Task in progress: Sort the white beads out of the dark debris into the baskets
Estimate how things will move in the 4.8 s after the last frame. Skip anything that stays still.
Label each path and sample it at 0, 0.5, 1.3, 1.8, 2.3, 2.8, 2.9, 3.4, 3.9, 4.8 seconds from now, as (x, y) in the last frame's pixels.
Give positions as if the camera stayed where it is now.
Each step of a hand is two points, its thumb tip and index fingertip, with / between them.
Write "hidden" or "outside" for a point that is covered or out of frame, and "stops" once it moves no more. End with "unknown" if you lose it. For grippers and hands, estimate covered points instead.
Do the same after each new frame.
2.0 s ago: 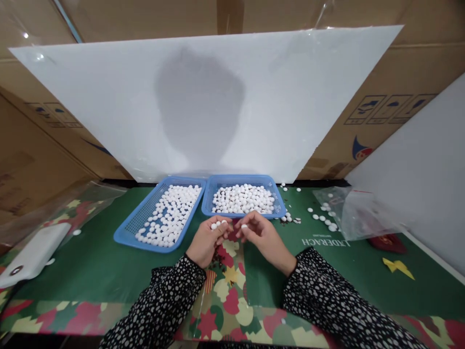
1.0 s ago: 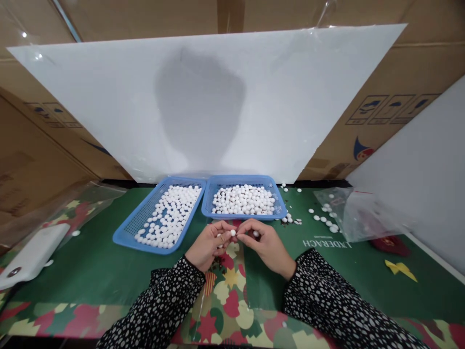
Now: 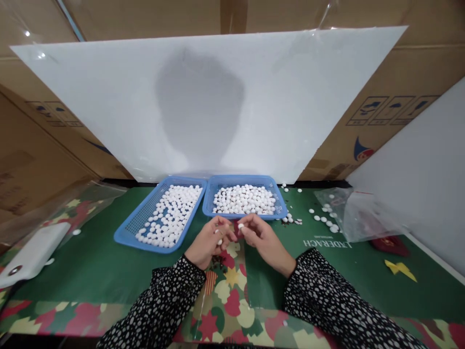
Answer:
handful of white beads: (219, 238) (219, 239) (221, 245) (219, 237) (220, 235) (219, 236) (219, 236) (218, 237) (214, 236) (214, 226)
few white beads: (242, 227) (246, 230) (254, 234) (253, 236) (254, 235) (252, 238) (252, 238) (252, 236) (237, 196) hidden
left hand: (232, 222)/(230, 227) (230, 226)/(235, 224) (235, 231)/(231, 234) (238, 234)/(231, 238) (238, 231)/(231, 235) (237, 232)/(234, 238) (237, 233)/(234, 239) (237, 233)/(234, 239) (226, 221)/(225, 227) (226, 223)/(227, 224)
right hand: (243, 228)/(238, 228) (226, 273)/(224, 276) (237, 237)/(238, 239) (236, 238)/(241, 239) (238, 237)/(236, 234) (240, 241)/(239, 243) (240, 241)/(240, 244) (238, 237)/(240, 236) (238, 201)/(231, 198) (233, 247)/(233, 251)

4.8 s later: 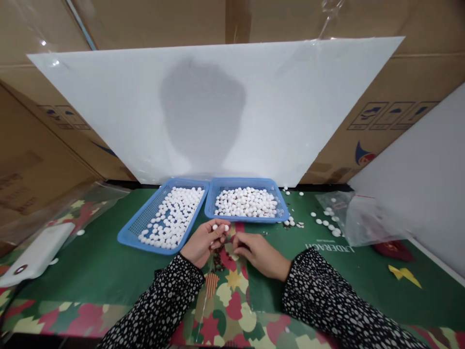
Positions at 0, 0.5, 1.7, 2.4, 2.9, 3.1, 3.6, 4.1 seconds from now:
handful of white beads: (217, 228) (217, 234) (216, 233) (217, 236) stops
few white beads: hidden hidden (238, 230) (249, 231) (257, 232) (256, 232) (255, 234) (250, 235)
left hand: (228, 225)/(229, 226) (233, 230)/(232, 232) (231, 225)/(229, 231) (224, 220)/(228, 228) (238, 234)/(237, 237) stops
right hand: (235, 250)/(234, 253) (236, 237)/(237, 238) (239, 232)/(238, 229) (234, 247)/(236, 252) (240, 230)/(241, 232) (239, 232)/(239, 235) (238, 233)/(236, 236) (233, 238)/(233, 232)

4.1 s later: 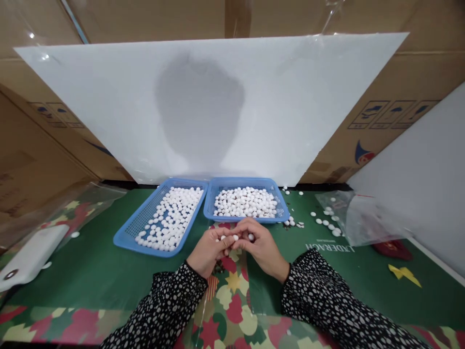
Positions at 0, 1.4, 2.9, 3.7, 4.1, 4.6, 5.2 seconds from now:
few white beads: (251, 237) hidden hidden hidden (252, 237) (250, 236) (240, 230)
left hand: (238, 234)/(238, 241) (234, 233)/(231, 235) (226, 225)/(230, 228) (231, 232)/(229, 231) (232, 232)/(231, 233) (235, 236)/(234, 239) (231, 227)/(229, 234)
right hand: (233, 240)/(234, 233) (236, 237)/(236, 240) (235, 257)/(231, 260) (241, 229)/(241, 235) (236, 236)/(237, 238) (235, 238)/(238, 240) (240, 231)/(235, 232)

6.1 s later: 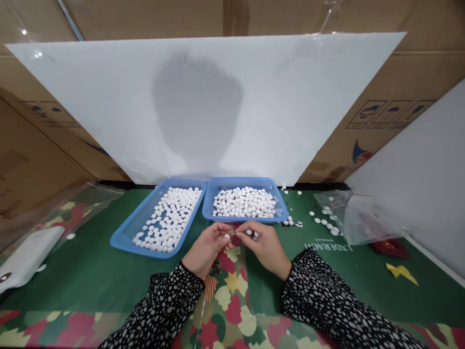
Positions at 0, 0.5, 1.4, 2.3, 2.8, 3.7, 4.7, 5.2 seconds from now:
few white beads: (252, 233) (252, 234) (317, 201) (267, 221) (251, 231) (232, 201) hidden hidden
handful of white beads: hidden hidden hidden hidden hidden hidden (184, 219) (166, 211)
left hand: (234, 236)/(232, 230) (235, 235)/(232, 233) (266, 231)/(260, 236) (251, 229)/(242, 222) (237, 230)/(232, 230) (184, 223)/(183, 217) (189, 224)/(192, 218) (182, 198)/(181, 202)
right hand: (239, 233)/(238, 235) (240, 231)/(238, 234) (298, 189)/(297, 193) (253, 216)/(252, 220) (239, 227)/(236, 230) (229, 203)/(231, 201) (214, 266)/(211, 256) (229, 252)/(228, 254)

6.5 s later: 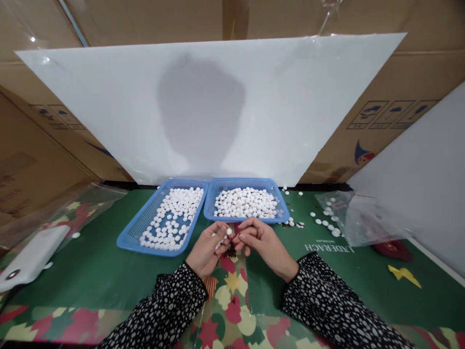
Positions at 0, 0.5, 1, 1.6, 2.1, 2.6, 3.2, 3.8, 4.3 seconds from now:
left hand: (229, 226)/(227, 232) (231, 227)/(229, 233) (233, 228)/(229, 234) (229, 225)/(232, 231) (222, 221)/(223, 228) (225, 223)/(227, 226) (229, 227)/(229, 230) (238, 235)/(233, 239) (236, 235)/(230, 239)
right hand: (240, 234)/(240, 233) (235, 236)/(236, 239) (235, 236)/(236, 239) (235, 236)/(228, 230) (242, 207)/(239, 200) (241, 232)/(243, 242) (239, 234)/(241, 241) (241, 230)/(241, 232) (238, 237)/(235, 233)

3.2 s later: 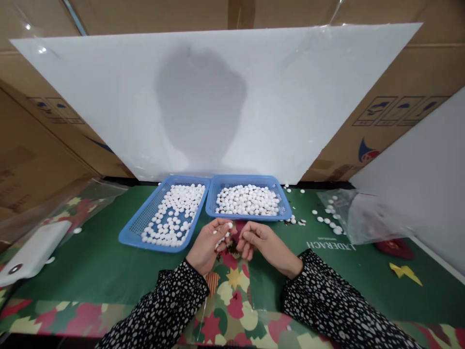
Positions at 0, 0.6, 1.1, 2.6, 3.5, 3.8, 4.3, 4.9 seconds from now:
left hand: (231, 223)/(231, 226) (240, 231)/(235, 235) (238, 231)/(232, 235) (231, 224)/(233, 224) (234, 227)/(233, 232) (236, 228)/(234, 233) (236, 228)/(232, 238) (229, 223)/(230, 223)
right hand: (241, 231)/(243, 237) (243, 226)/(243, 228) (240, 233)/(237, 229) (233, 307)/(237, 305) (237, 234)/(239, 236) (237, 234)/(240, 236) (238, 235)/(233, 231) (237, 253)/(240, 252)

